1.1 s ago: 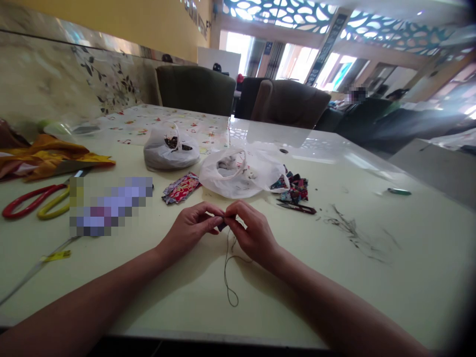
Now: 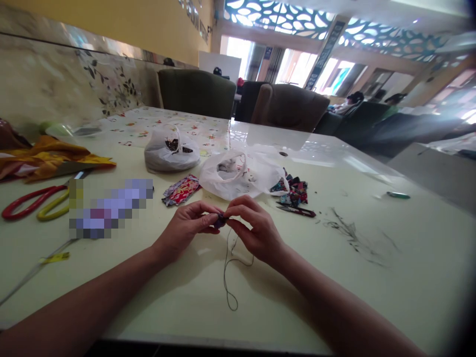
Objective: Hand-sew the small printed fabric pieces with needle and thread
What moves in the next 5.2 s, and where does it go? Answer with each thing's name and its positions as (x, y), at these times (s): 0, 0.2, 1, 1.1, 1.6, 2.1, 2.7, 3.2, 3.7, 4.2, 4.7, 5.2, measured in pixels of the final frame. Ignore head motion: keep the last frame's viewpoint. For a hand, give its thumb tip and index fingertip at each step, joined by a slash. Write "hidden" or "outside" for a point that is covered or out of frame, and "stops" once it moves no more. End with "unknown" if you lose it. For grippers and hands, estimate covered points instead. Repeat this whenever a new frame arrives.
small dark printed fabric piece: (220, 220) (220, 222) (220, 223) (220, 224) (222, 221) (217, 218) (218, 224) (206, 212) (205, 208) (209, 212) (204, 209) (202, 202)
needle with dark thread: (226, 270) (226, 271) (226, 270) (226, 270) (226, 271) (225, 270) (225, 270) (228, 267) (242, 269) (229, 265) stops
dark red thread snips: (297, 210) (297, 210) (297, 210) (297, 210) (297, 210) (297, 210) (297, 210) (297, 210) (297, 210) (288, 219) (244, 213) (222, 218)
left hand: (218, 215)/(217, 215) (220, 218)/(219, 219) (222, 220)/(222, 223) (221, 220)/(222, 223) (225, 224)/(224, 219) (218, 214)/(217, 216) (222, 220)/(220, 222) (213, 206)/(207, 209) (209, 204)/(203, 203) (213, 208)/(207, 206) (210, 202)/(204, 205) (203, 195)/(201, 199)
right hand: (231, 219)/(224, 220) (229, 223)/(224, 227) (226, 222)/(228, 226) (226, 222)/(228, 223) (227, 221)/(228, 228) (223, 218)/(227, 224) (223, 224)/(227, 232) (249, 198)/(252, 204) (307, 189)/(300, 192) (299, 223)/(291, 224) (243, 207)/(238, 205) (225, 208)/(214, 222)

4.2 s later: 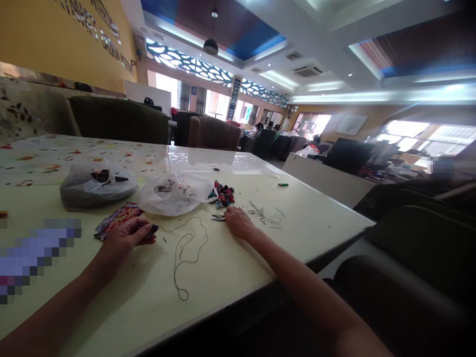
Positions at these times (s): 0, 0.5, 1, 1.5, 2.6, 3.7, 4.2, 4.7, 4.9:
small dark printed fabric piece: (152, 230) (146, 227) (144, 222) (149, 223) (150, 224) (153, 225) stops
dark red thread snips: (222, 218) (180, 220) (164, 229) (164, 226) (163, 221) stops
left hand: (155, 225)/(151, 227) (150, 219)/(147, 225) (143, 215)/(143, 220) (150, 218)/(148, 224) (151, 219)/(149, 224) (152, 221)/(151, 225) stops
right hand: (230, 219)/(226, 221) (179, 215)/(177, 216) (165, 220)/(158, 236) (165, 222)/(159, 235) (164, 221)/(159, 232) (163, 223)/(159, 233) (162, 223)/(161, 234) stops

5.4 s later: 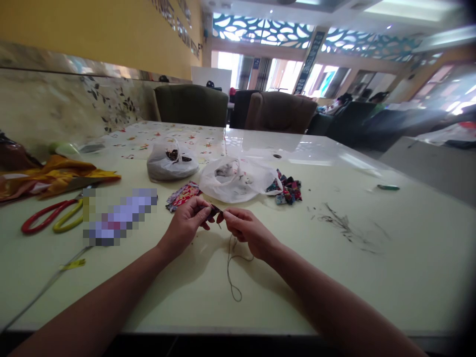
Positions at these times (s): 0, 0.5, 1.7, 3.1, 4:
small dark printed fabric piece: (213, 211) (212, 211) (218, 214) (214, 212) (223, 235)
dark red thread snips: (222, 211) (228, 204) (266, 217) hidden (248, 220)
left hand: (213, 208)/(211, 211) (212, 206)/(210, 209) (219, 213)/(218, 213) (215, 210)/(213, 211) (227, 231)/(224, 235)
right hand: (222, 212)/(220, 223) (230, 204)/(226, 214) (225, 219)/(217, 214) (238, 221)/(238, 227) (252, 213)/(260, 213)

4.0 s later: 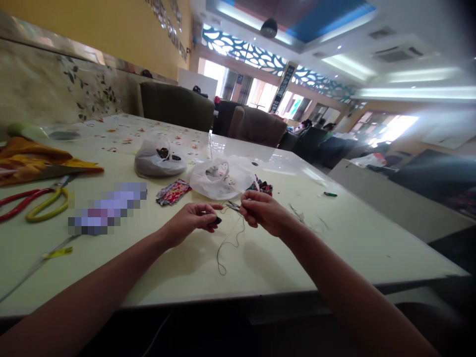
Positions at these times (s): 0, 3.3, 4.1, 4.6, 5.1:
small dark printed fabric piece: (216, 220) (177, 233) (208, 198) (193, 194) (209, 211)
needle with dark thread: (225, 244) (264, 282) (197, 269) (230, 242) (231, 257)
left hand: (220, 216)/(216, 220) (179, 229)/(175, 232) (212, 195)/(207, 198) (195, 190)/(192, 193) (211, 206)/(209, 209)
right hand: (241, 202)/(245, 203) (291, 204)/(292, 205) (211, 202)/(211, 207) (235, 192)/(239, 193) (211, 212)/(212, 213)

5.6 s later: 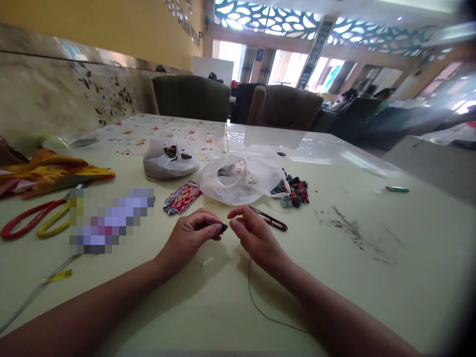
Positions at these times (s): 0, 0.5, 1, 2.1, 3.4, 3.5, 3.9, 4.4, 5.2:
small dark printed fabric piece: (223, 227) (218, 223) (219, 223) (221, 227) (220, 229) (219, 231) (219, 236) stops
left hand: (224, 226)/(223, 227) (220, 220)/(219, 222) (220, 220)/(218, 223) (222, 226)/(222, 228) (223, 225)/(221, 230) (222, 225)/(221, 230) (221, 230)/(222, 234) (220, 229)/(220, 234) (228, 231)/(223, 236)
right hand: (232, 221)/(231, 224) (232, 224)/(230, 230) (232, 224)/(229, 231) (231, 226)/(230, 236) (230, 227)/(227, 233) (230, 227)/(227, 233) (228, 229)/(227, 235) (227, 230)/(228, 236) (227, 229)/(222, 231)

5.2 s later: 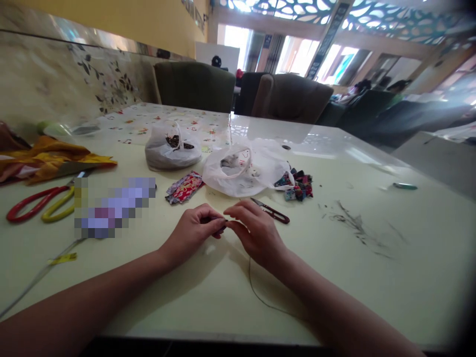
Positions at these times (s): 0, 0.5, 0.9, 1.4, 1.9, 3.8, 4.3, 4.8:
small dark printed fabric piece: (223, 224) (213, 227) (215, 209) (197, 190) stops
needle with dark thread: (252, 288) (260, 215) (255, 267) (241, 212) (231, 214) hidden hidden hidden
left hand: (230, 220)/(225, 226) (223, 230)/(224, 236) (217, 207)/(214, 209) (198, 189)/(197, 190) stops
right hand: (229, 218)/(224, 220) (214, 249)/(209, 255) (301, 188)/(304, 186) (466, 188)/(474, 188) (261, 186)/(260, 185) unknown

